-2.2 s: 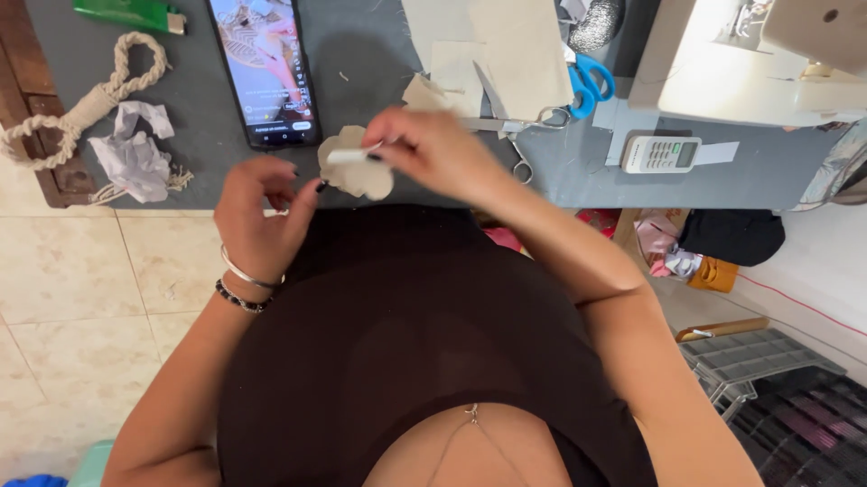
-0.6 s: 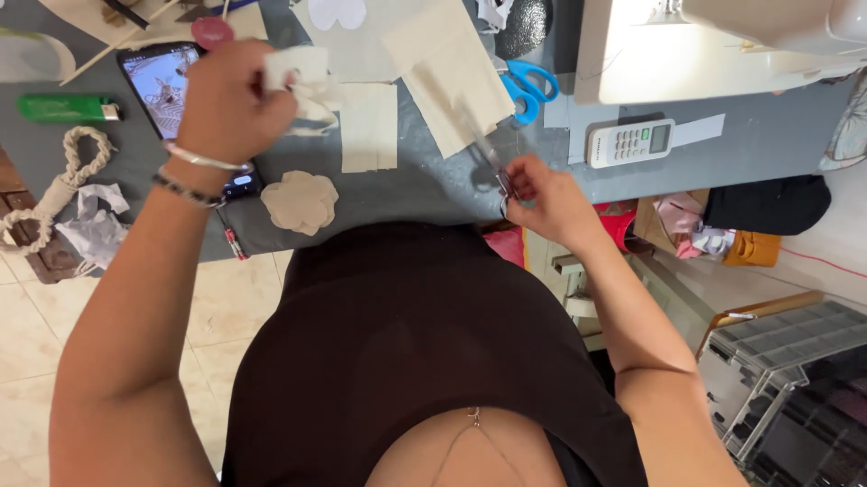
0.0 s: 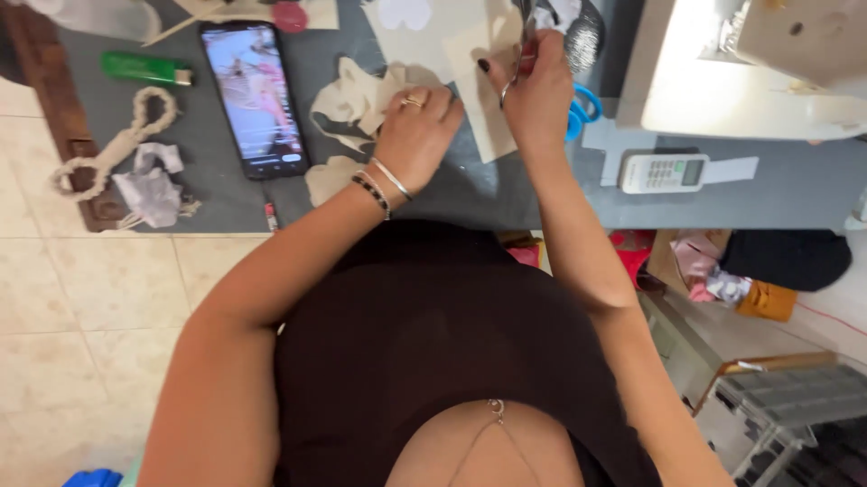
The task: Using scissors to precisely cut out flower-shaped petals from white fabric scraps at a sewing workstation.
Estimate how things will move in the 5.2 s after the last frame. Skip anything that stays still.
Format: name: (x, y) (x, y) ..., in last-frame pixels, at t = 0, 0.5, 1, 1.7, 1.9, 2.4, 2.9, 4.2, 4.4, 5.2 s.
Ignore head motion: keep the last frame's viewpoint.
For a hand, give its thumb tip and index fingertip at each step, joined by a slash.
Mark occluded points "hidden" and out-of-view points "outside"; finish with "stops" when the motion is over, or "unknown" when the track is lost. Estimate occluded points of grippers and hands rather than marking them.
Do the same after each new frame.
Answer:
silver metal scissors: (519, 49) (498, 36) (503, 20) (507, 16) (511, 12) (507, 23) (503, 19) (576, 16) (597, 29) (588, 142)
large off-white fabric piece: (412, 43) (412, 43) (412, 43) (412, 43) (412, 43) (412, 43) (420, 39) (475, 4) (488, 11) (483, 170)
left hand: (445, 123)/(453, 105) (433, 117)/(440, 116) (362, 184)/(383, 180) (317, 211)/(317, 192) (317, 212)/(316, 192) (318, 213)/(317, 192) (319, 212)/(317, 193) (320, 214)/(317, 193) (327, 211)/(316, 194) (434, 163)/(448, 133)
right hand: (489, 63)/(528, 50) (487, 41)/(517, 25) (508, 32)/(520, 21) (498, 32)/(525, 25) (503, 30)/(528, 19) (516, 24)/(527, 20) (503, 29)/(518, 22) outside (583, 17)/outside (543, 177)/(565, 158)

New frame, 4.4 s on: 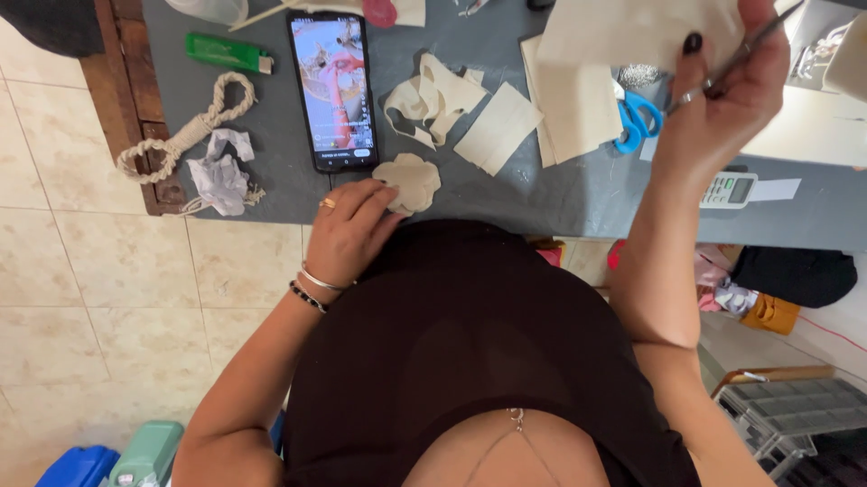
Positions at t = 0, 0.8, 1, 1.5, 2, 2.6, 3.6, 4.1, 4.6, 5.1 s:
silver metal scissors: (738, 57) (670, 158) (680, 156) (631, 142) (621, 142) (627, 137) (630, 152) (625, 160) (637, 143) (632, 132)
large off-white fabric piece: (626, 30) (562, 180) (558, 185) (535, 200) (531, 181) (542, 176) (533, 195) (534, 218) (533, 209) (528, 193)
cream fabric flower cutout: (409, 183) (409, 183) (409, 183) (409, 183) (409, 183) (417, 188) (442, 229) (497, 242) (498, 222) (498, 211)
left hand: (401, 210)/(393, 192) (511, 168)/(529, 140) (503, 170)/(528, 147) (498, 184)/(522, 160) (379, 203)/(378, 179) (399, 177)/(398, 180) (436, 215)/(442, 219) (482, 225)/(495, 219) (491, 210)/(492, 193) (490, 198)/(487, 180)
right hand: (701, 40)/(751, 1) (610, 189)/(633, 171) (620, 180)/(644, 167) (582, 179)/(595, 174) (576, 171)/(588, 171) (592, 167)/(603, 163) (587, 185)/(598, 182) (566, 204)/(580, 193) (575, 185)/(587, 179) (573, 170)/(583, 168)

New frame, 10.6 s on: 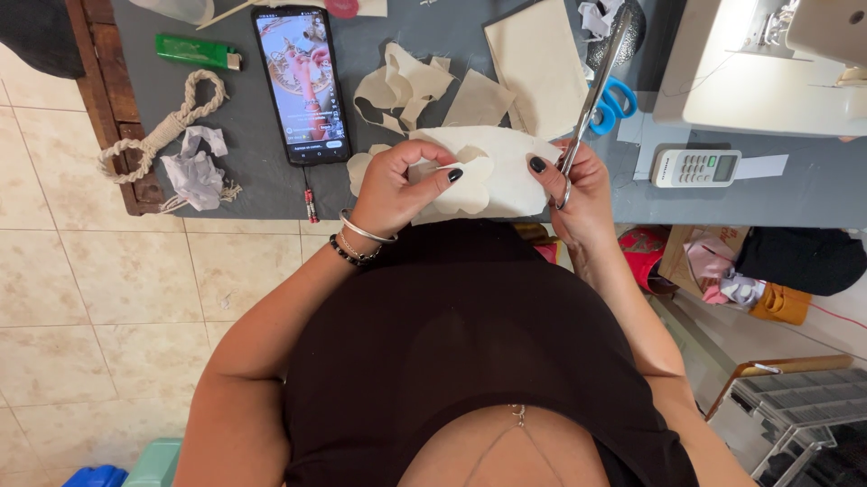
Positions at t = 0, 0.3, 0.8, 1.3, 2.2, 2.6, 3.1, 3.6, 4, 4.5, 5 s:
silver metal scissors: (587, 111) (586, 111) (587, 110) (588, 110) (591, 111) (591, 110) (590, 109) (599, 108) (596, 109) (598, 110) (612, 109)
left hand: (458, 171)/(450, 156) (458, 171)/(452, 156) (457, 169)/(451, 154) (459, 171)/(451, 155) (463, 167)/(457, 153) (462, 166)/(454, 151) (455, 148)/(451, 132) (448, 164)/(440, 156) (446, 168)/(427, 126) (464, 172)/(457, 135) (455, 176)/(457, 174)
right hand: (533, 157)/(545, 152) (532, 158)/(544, 152) (532, 157)/(544, 151) (534, 158)/(546, 151) (537, 154)/(549, 147) (536, 152)/(548, 145) (533, 146)/(547, 141) (542, 143)/(553, 137) (540, 145)/(552, 139) (544, 150)/(555, 143) (557, 144)/(571, 140)

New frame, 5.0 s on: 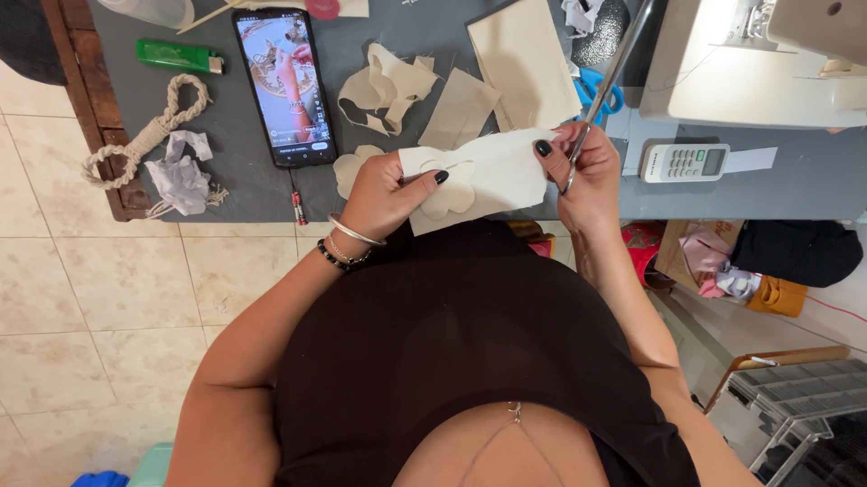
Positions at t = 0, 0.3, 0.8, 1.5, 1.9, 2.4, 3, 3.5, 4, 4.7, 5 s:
silver metal scissors: (596, 106) (612, 102) (579, 108) (604, 105) (587, 110) (629, 151) (529, 221) (507, 226) (641, 160) (583, 117) (579, 113)
large off-white fabric piece: (484, 173) (486, 161) (498, 119) (502, 114) (497, 100) (538, 144) (491, 147) (489, 149) (487, 143) (482, 172) (485, 173)
cream fabric flower cutout: (446, 188) (451, 177) (470, 152) (475, 154) (469, 149) (510, 178) hidden hidden hidden hidden hidden
left hand: (440, 176)/(442, 173) (442, 164)/(445, 155) (450, 144)/(447, 127) (457, 154)/(451, 155) (459, 147)/(450, 157) (502, 190)/(494, 188) (485, 168)/(488, 158) (452, 140)/(472, 150) (484, 149)/(488, 139) (446, 160)/(472, 133) (476, 165)/(478, 165)
right hand: (542, 142)/(556, 137) (564, 140)/(567, 122) (493, 147)/(521, 146) (513, 150)/(547, 145) (505, 163)/(534, 163) (548, 170)/(581, 177) (511, 190)/(528, 193) (511, 195)/(512, 198) (576, 170)/(593, 162) (511, 174)/(549, 160) (540, 144)/(554, 128)

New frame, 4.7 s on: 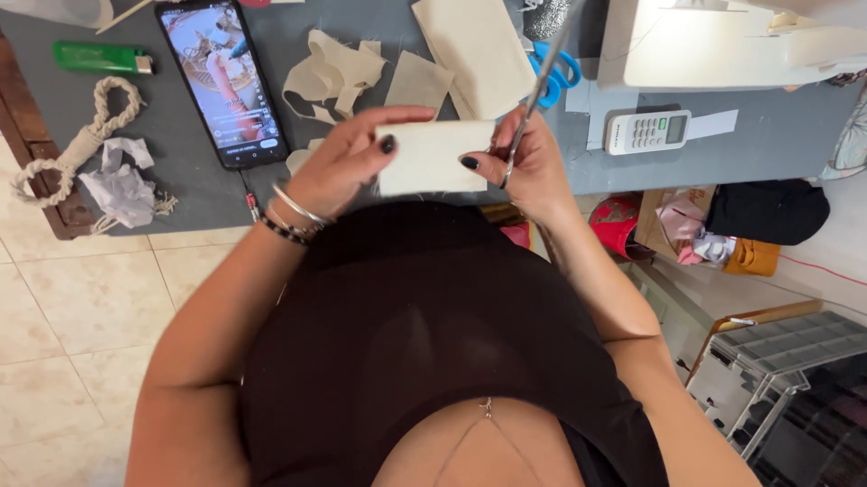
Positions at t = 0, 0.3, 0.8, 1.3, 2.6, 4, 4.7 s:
silver metal scissors: (536, 92) (530, 88) (505, 96) (512, 100) stops
large off-white fabric piece: (436, 157) (439, 158) (459, 166) (449, 166) (446, 164) (439, 155) (458, 167)
cream fabric flower cutout: hidden hidden hidden hidden (448, 173) (467, 169) (498, 167)
left hand: (395, 146)/(421, 116) (429, 150)/(433, 149) (432, 176)/(451, 153) (434, 180)/(425, 170) (417, 168)/(432, 149) (417, 142)/(424, 128) (435, 191)/(435, 185)
right hand: (468, 157)/(506, 140) (492, 123)/(506, 106) (523, 144)/(536, 92) (478, 189)/(477, 174) (481, 173)/(474, 155) (472, 176)/(504, 152) (515, 166)/(519, 157)

